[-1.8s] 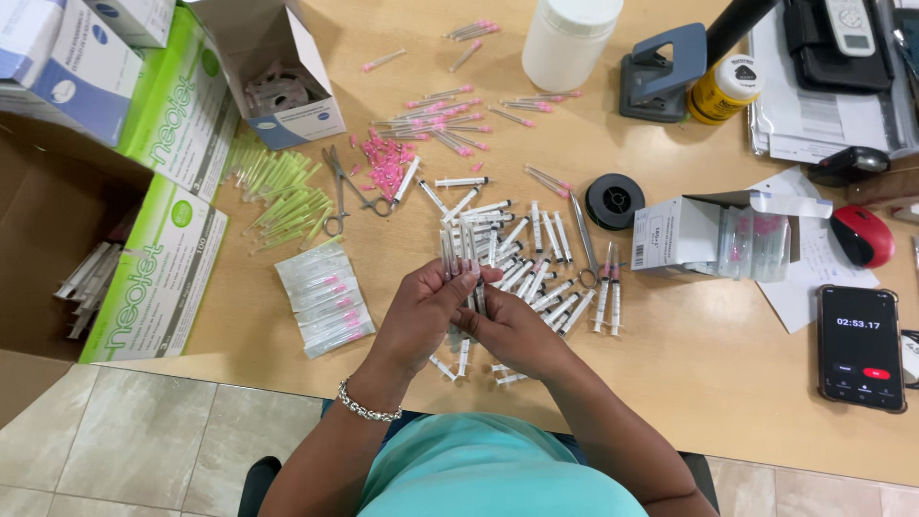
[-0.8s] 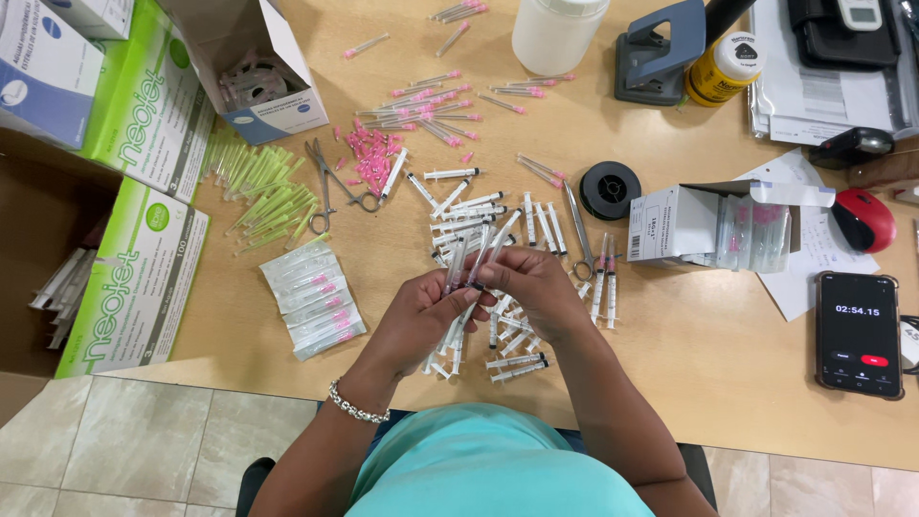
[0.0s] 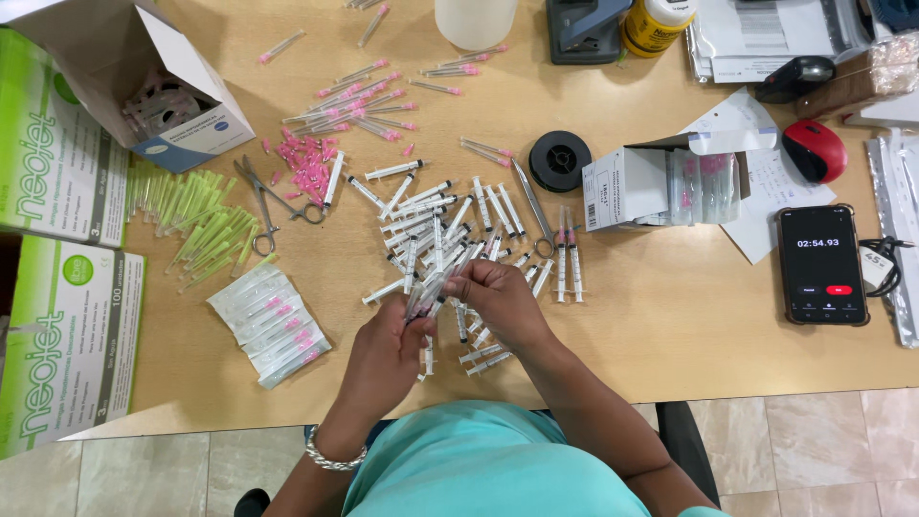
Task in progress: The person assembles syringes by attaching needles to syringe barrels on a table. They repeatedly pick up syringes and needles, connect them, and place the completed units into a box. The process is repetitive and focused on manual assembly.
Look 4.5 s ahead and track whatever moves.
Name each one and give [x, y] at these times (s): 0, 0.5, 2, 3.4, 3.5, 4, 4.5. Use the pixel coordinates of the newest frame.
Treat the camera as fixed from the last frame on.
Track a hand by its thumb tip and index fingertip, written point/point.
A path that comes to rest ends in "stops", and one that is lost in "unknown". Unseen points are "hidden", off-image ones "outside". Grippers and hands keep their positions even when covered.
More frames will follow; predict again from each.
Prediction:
bunch of syringes with capped needles: [428, 294] [454, 285] [450, 259] [444, 259] [435, 257] [437, 245] [435, 283]
handful of capped needles: hidden [502, 230] [508, 209] [492, 213] [513, 199] [456, 243] [479, 236]
left hand: [426, 317]/[425, 322] [451, 294]/[440, 294] [452, 272]/[445, 280] [437, 271]/[432, 254] [435, 271]/[429, 260] [435, 267]/[404, 206] [447, 247]/[454, 269]
right hand: [441, 278]/[447, 287] [491, 235]/[485, 243] [491, 210]/[488, 227] [475, 216]/[465, 226] [499, 200]/[487, 218] [441, 242]/[436, 260] [451, 243]/[440, 249]

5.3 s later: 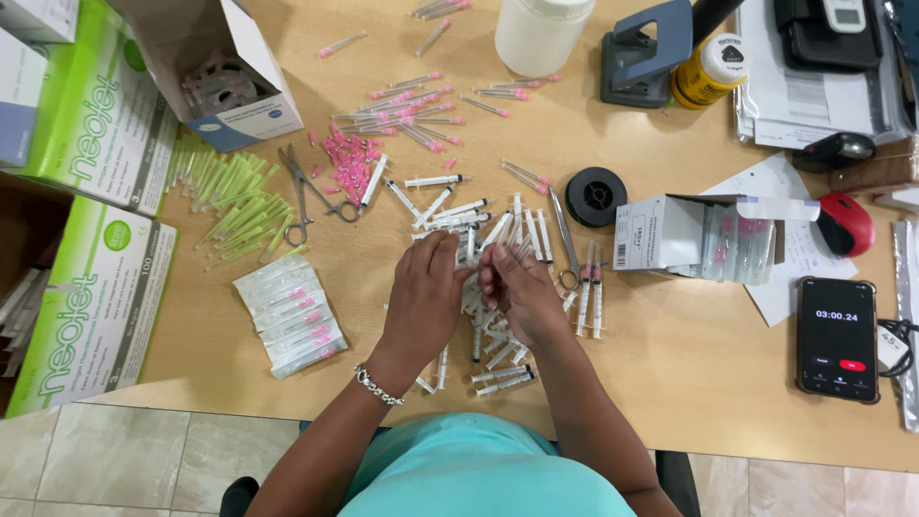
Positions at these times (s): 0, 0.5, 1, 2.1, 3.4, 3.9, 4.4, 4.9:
handful of capped needles: [500, 253] [443, 318] [322, 276] hidden hidden hidden hidden hidden
single white syringe: hidden hidden hidden hidden outside [10, 369] [222, 345] [303, 368]
left hand: [470, 266]/[457, 233] [458, 326]/[464, 303] [306, 324]/[278, 280] [45, 362]/[29, 357] [37, 363]/[28, 354] [151, 340]/[97, 332] [281, 320]/[275, 305] [334, 329]/[371, 334]
right hand: [499, 245]/[481, 260] [439, 344]/[447, 361] [337, 285]/[338, 296] [34, 261]/outside outside [163, 294]/[141, 285] [319, 285]/[310, 220] [350, 287]/[344, 275]

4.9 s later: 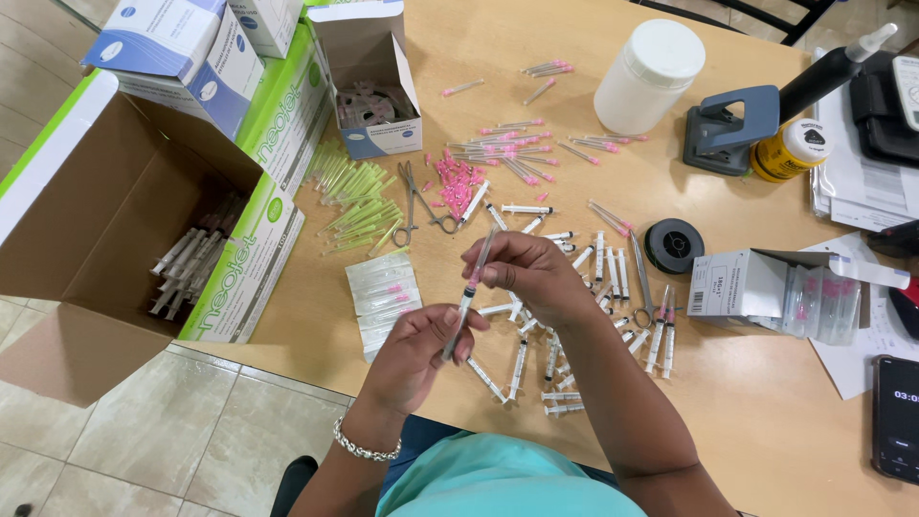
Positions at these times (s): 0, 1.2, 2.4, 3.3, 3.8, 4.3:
single white syringe: [459, 319] [440, 280] [474, 297] stops
bunch of syringes with pink needles: hidden hidden hidden hidden [194, 271] [160, 264]
left hand: [454, 308]/[483, 318] [430, 278]/[424, 282] [259, 294]/[242, 286] [205, 319]/[197, 297] stops
right hand: [476, 272]/[472, 261] [442, 249]/[443, 252] [363, 112]/[373, 100] [214, 246]/[175, 246] [242, 253]/[194, 244] [204, 227]/[166, 233]

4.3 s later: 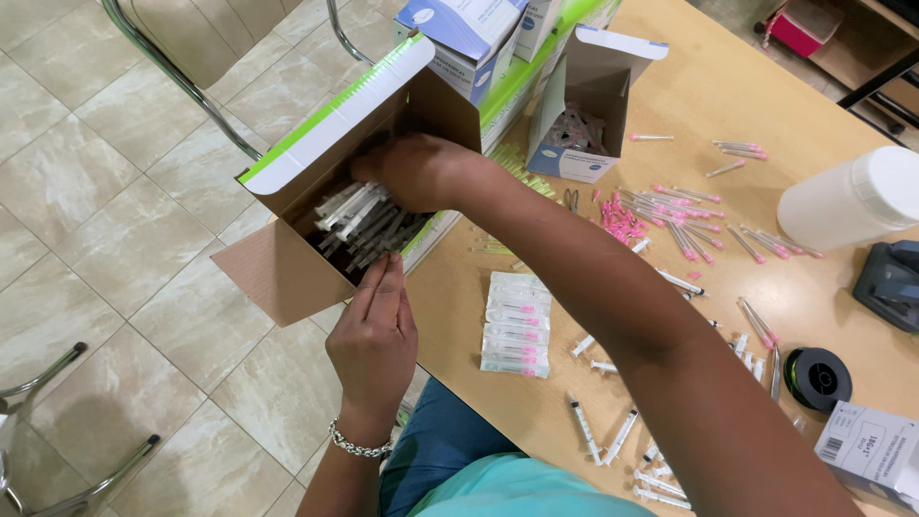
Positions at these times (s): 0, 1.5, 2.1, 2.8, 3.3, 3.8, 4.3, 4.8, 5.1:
bunch of syringes with pink needles: [352, 207] [564, 304] [580, 319] [582, 324] [583, 326] [585, 321] [583, 315] [587, 319] [584, 310]
handful of capped pink needles: hidden hidden hidden hidden hidden [711, 306] [659, 322] [705, 307] [683, 309]
left hand: [398, 283]/[399, 257] [594, 314]/[597, 318] [616, 357]/[597, 345] [612, 347]/[608, 336] [616, 347]/[604, 341] [611, 339]/[598, 341] [622, 341]/[614, 337] [617, 339]/[612, 331] [606, 324]/[607, 310]
right hand: [402, 188]/[366, 181] [678, 298]/[653, 249] [630, 289]/[603, 283] [644, 316]/[645, 310] [639, 314]/[638, 319] [682, 323]/[679, 311] [624, 324]/[622, 322] [686, 305]/[668, 309] [663, 316]/[647, 300]

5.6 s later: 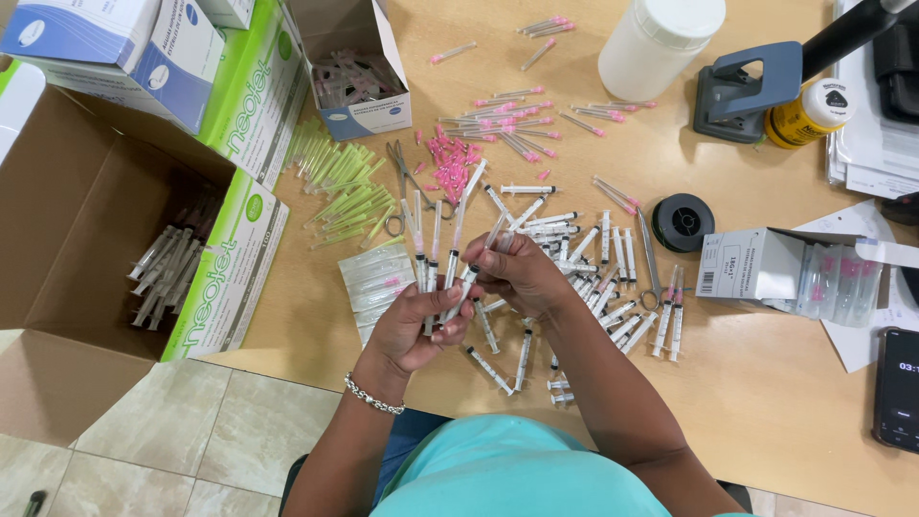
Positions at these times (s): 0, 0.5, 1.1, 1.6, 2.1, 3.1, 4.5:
bunch of syringes with pink needles: [435, 276] [444, 276] [415, 274] [420, 274] [442, 279] stops
handful of capped pink needles: [503, 241] [528, 200] [511, 215] [504, 238] [503, 232] [509, 228] [522, 213]
left hand: [463, 292]/[474, 294] [451, 277]/[454, 282] [453, 272]/[451, 275] [449, 283]/[458, 290] [445, 275]/[450, 267] [454, 281]/[460, 290] [454, 272]/[456, 281]
right hand: [476, 257]/[469, 255] [515, 200]/[507, 227] [497, 237]/[488, 228] [473, 247]/[460, 247] [467, 227]/[465, 236] [487, 232]/[472, 233] [499, 200]/[489, 226]

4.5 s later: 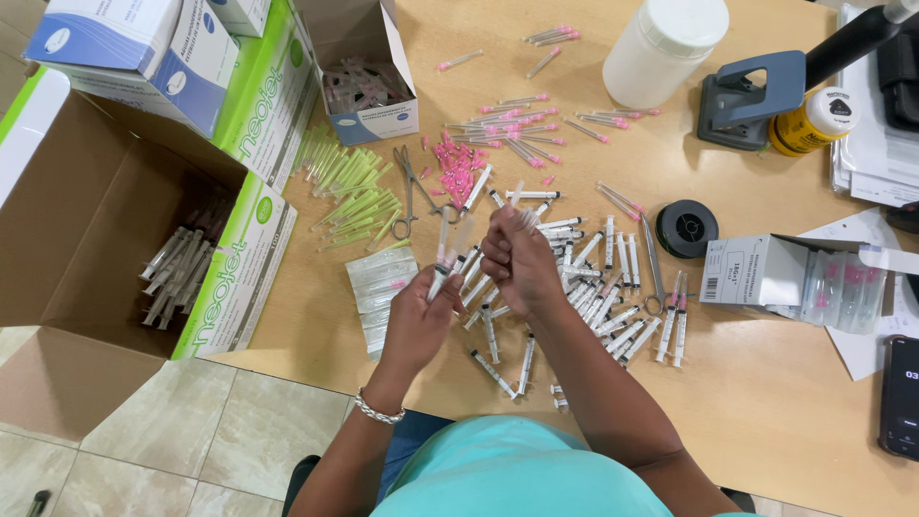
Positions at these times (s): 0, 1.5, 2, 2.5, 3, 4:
bunch of syringes with pink needles: [442, 277] [441, 272] [440, 274] [475, 313] [436, 259] hidden
handful of capped pink needles: [526, 217] [548, 214] [537, 233] [522, 256] [559, 207] hidden
left hand: [458, 275]/[461, 284] [440, 280]/[435, 268] [450, 275]/[454, 279] [468, 287]/[493, 331] [439, 271]/[425, 253] [276, 300]/[190, 291]
right hand: [504, 204]/[493, 230] [535, 203]/[523, 230] [509, 235]/[499, 229] [480, 278]/[471, 275] [543, 187]/[524, 213] [365, 76]/[366, 64]

